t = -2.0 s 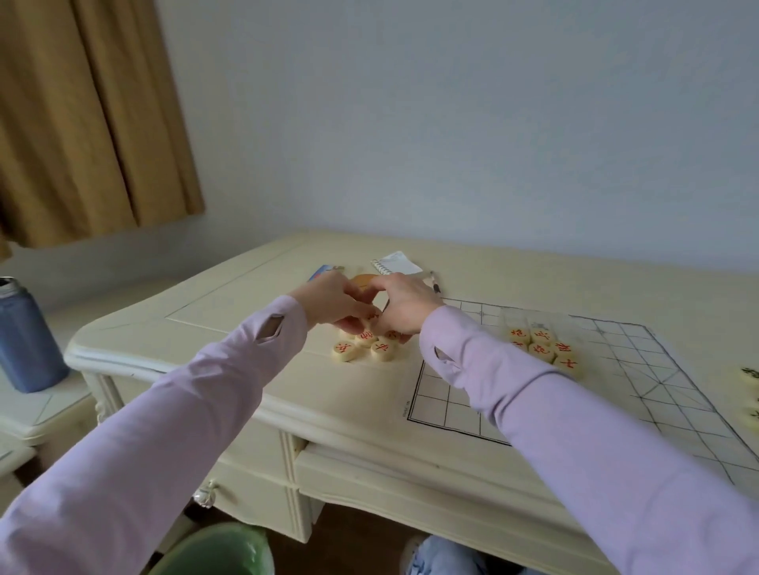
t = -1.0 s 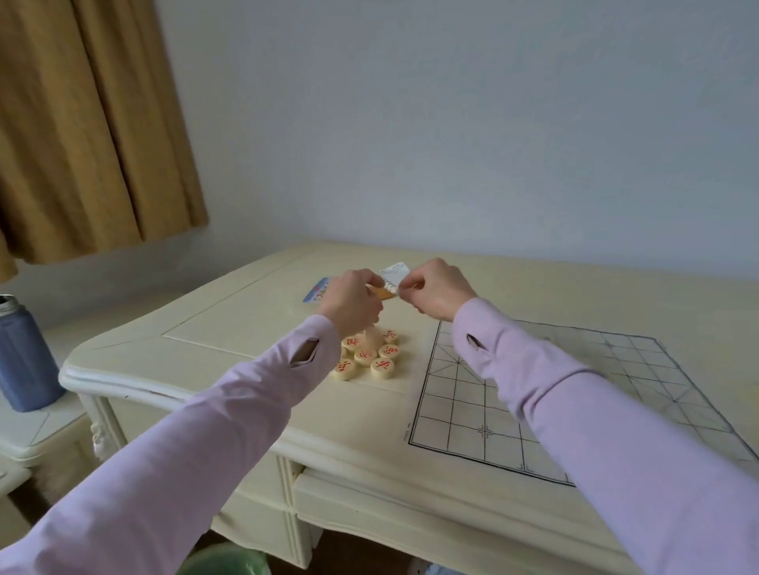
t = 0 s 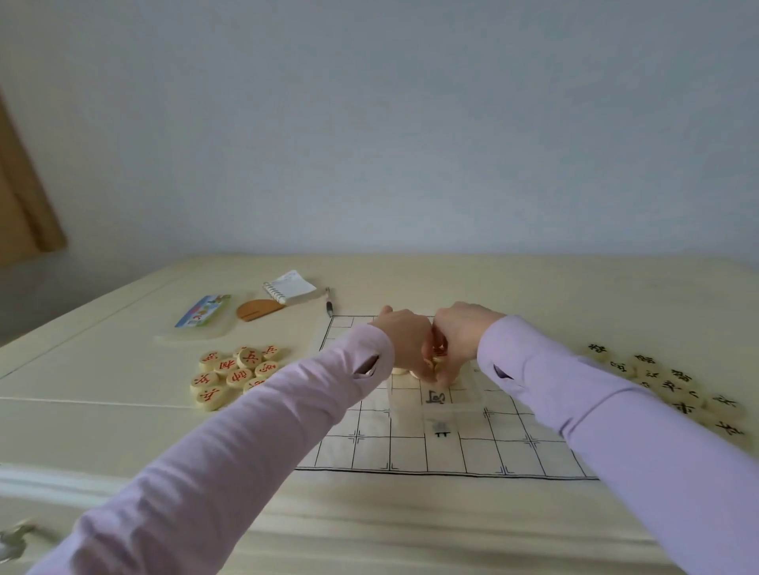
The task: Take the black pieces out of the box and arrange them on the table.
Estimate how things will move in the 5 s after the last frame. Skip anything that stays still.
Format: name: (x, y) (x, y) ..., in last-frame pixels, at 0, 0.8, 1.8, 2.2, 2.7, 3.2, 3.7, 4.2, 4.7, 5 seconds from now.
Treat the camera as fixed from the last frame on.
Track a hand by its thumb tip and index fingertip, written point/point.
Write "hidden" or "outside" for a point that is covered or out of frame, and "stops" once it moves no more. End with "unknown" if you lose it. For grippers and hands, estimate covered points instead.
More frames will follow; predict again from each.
left hand: (434, 374)/(423, 362) (406, 364)/(417, 345) (266, 354)/(250, 341) (237, 370)/(223, 359) (237, 356)/(228, 345) (231, 323)/(223, 335) (283, 292)/(293, 288) (405, 330)/(410, 320) (406, 344)/(410, 338) (408, 360)/(409, 353)
right hand: (440, 387)/(445, 361) (434, 356)/(432, 345) (328, 342)/(324, 326) (259, 353)/(255, 339) (248, 365)/(247, 343) (259, 328)/(252, 330) (296, 313)/(299, 307) (417, 344)/(419, 334) (421, 353)/(424, 346) (420, 348)/(423, 341)

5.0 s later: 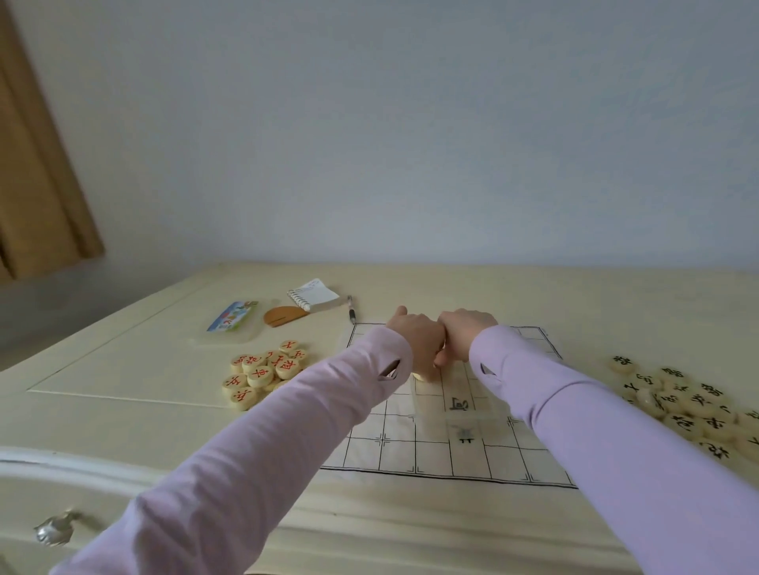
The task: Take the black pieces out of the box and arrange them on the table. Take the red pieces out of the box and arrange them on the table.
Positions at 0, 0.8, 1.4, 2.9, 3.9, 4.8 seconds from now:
clear plastic box: (460, 400) (460, 400) (460, 400) (451, 298) (433, 291) (433, 291)
left hand: (430, 367)/(431, 360) (284, 341)/(278, 335) (264, 350)/(261, 337) (410, 295)/(418, 306) (468, 401)/(456, 359) (334, 358)/(331, 327)
right hand: (442, 356)/(445, 349) (335, 342)/(344, 342) (290, 340)/(293, 335) (483, 322)/(476, 325) (456, 366)/(466, 344) (420, 367)/(442, 334)

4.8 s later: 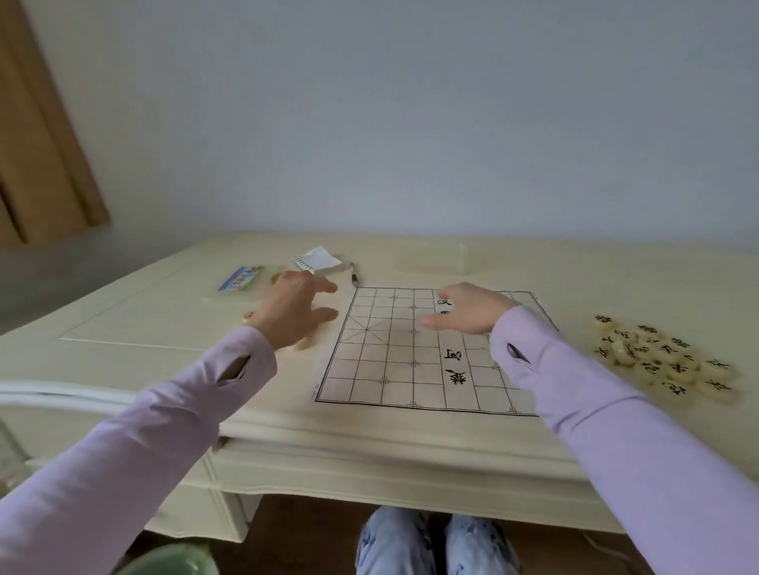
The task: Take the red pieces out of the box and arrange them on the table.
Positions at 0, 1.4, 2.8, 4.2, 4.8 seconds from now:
red general chess piece: hidden (273, 329) (270, 326) (284, 330) (340, 320)
left hand: (338, 309)/(335, 283) (235, 324)/(246, 315) (274, 332)/(281, 318) (292, 336)/(288, 323) (346, 331)/(346, 314)
right hand: (416, 317)/(438, 291) (303, 315)/(299, 306) (300, 294)/(307, 279) (354, 296)/(352, 297) (362, 318)/(349, 312)

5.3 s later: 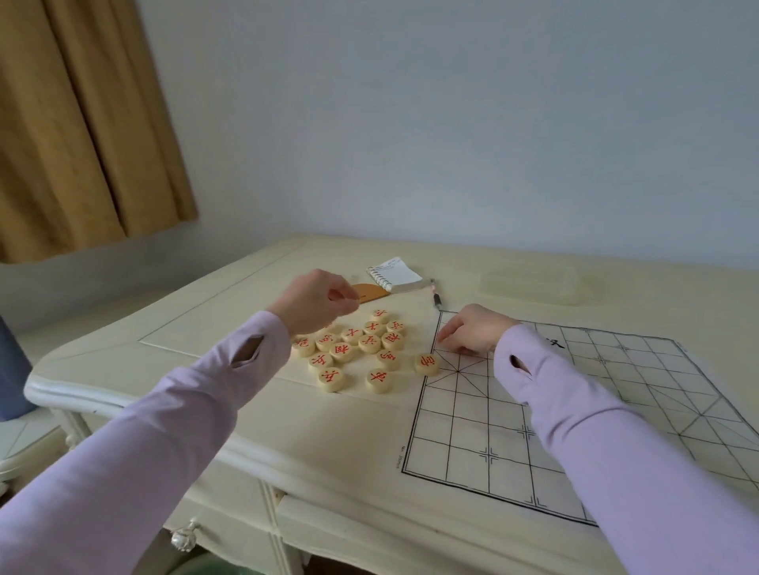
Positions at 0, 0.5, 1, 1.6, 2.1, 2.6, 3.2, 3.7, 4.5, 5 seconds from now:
red advisor chess piece: (374, 328) (374, 328) (371, 327) (421, 303) (437, 343) stops
red advisor chess piece: (351, 336) (351, 336) (351, 336) (351, 336) (351, 336) (351, 336) (350, 335) (349, 334) (417, 357) (424, 385)
left hand: (357, 303)/(360, 302) (346, 309)/(348, 306) (385, 327)/(363, 318) (422, 300)/(418, 295) (395, 299)/(395, 300) (325, 307)/(331, 303) (355, 331)/(360, 318) (352, 340)/(346, 336) (375, 312)/(380, 323) (363, 323)/(368, 333)
right hand: (445, 345)/(440, 344) (432, 308)/(421, 307) (439, 304)/(426, 298) (421, 290)/(417, 296) (434, 338)/(440, 340) (433, 307)/(432, 306) (416, 299)/(417, 291) (417, 299)/(416, 292) (420, 353)/(419, 355) (431, 380)/(437, 378)

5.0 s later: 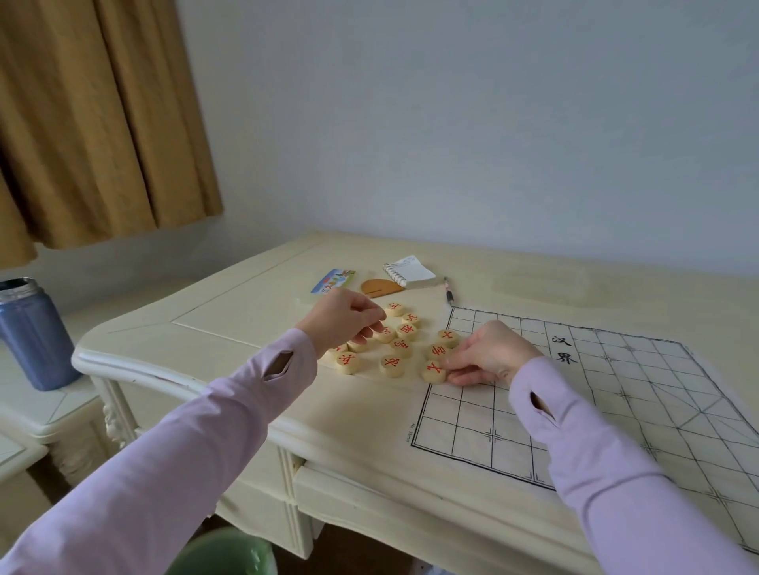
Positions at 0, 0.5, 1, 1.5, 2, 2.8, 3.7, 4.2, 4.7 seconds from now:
red elephant chess piece: (357, 341) (357, 341) (357, 341) (357, 341) (357, 341) (357, 340) (460, 294) (451, 320) (449, 323)
round red-marked chess piece: (305, 326) (305, 326) (305, 326) (330, 318) stops
left hand: (379, 312)/(384, 322) (326, 307)/(332, 307) (295, 310)/(296, 306) (296, 315)/(330, 315) (280, 324)/(312, 321) (373, 343)/(353, 338) (442, 269)/(441, 266) (412, 293)/(416, 286) (372, 294)/(377, 289)
right hand: (441, 367)/(447, 366) (429, 309)/(430, 315) (419, 288)/(417, 297) (420, 285)/(416, 298) (421, 287)/(414, 298) (425, 284)/(418, 294) (462, 289)/(467, 291) (449, 318)/(456, 318) (465, 307)/(463, 315)

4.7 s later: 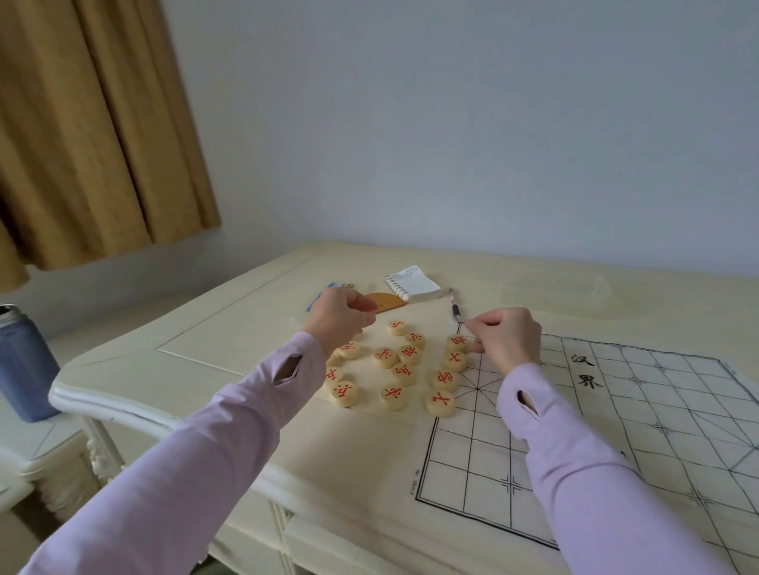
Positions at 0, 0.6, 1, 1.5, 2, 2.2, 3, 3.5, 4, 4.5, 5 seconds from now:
red elephant chess piece: (409, 353) (409, 353) (409, 353) (409, 353) (407, 355) (406, 347) (439, 400) (434, 426) stops
left hand: (370, 314)/(375, 308) (315, 339)/(313, 332) (389, 373)/(408, 359) (405, 339)/(390, 343) (424, 360)/(402, 351) (424, 354)/(412, 338) (377, 331)/(386, 335) (371, 352)/(381, 354) (370, 354)/(380, 360) (361, 338)/(372, 341) (348, 318)/(344, 312)
right hand: (473, 326)/(470, 335) (448, 311)/(446, 315) (448, 312)/(447, 316) (448, 310)/(447, 316) (452, 311)/(449, 317) (448, 314)/(444, 320) (440, 400)/(438, 398) (434, 421)/(445, 420) (427, 439)/(444, 424) (448, 334)/(463, 358) (453, 295)/(453, 311)

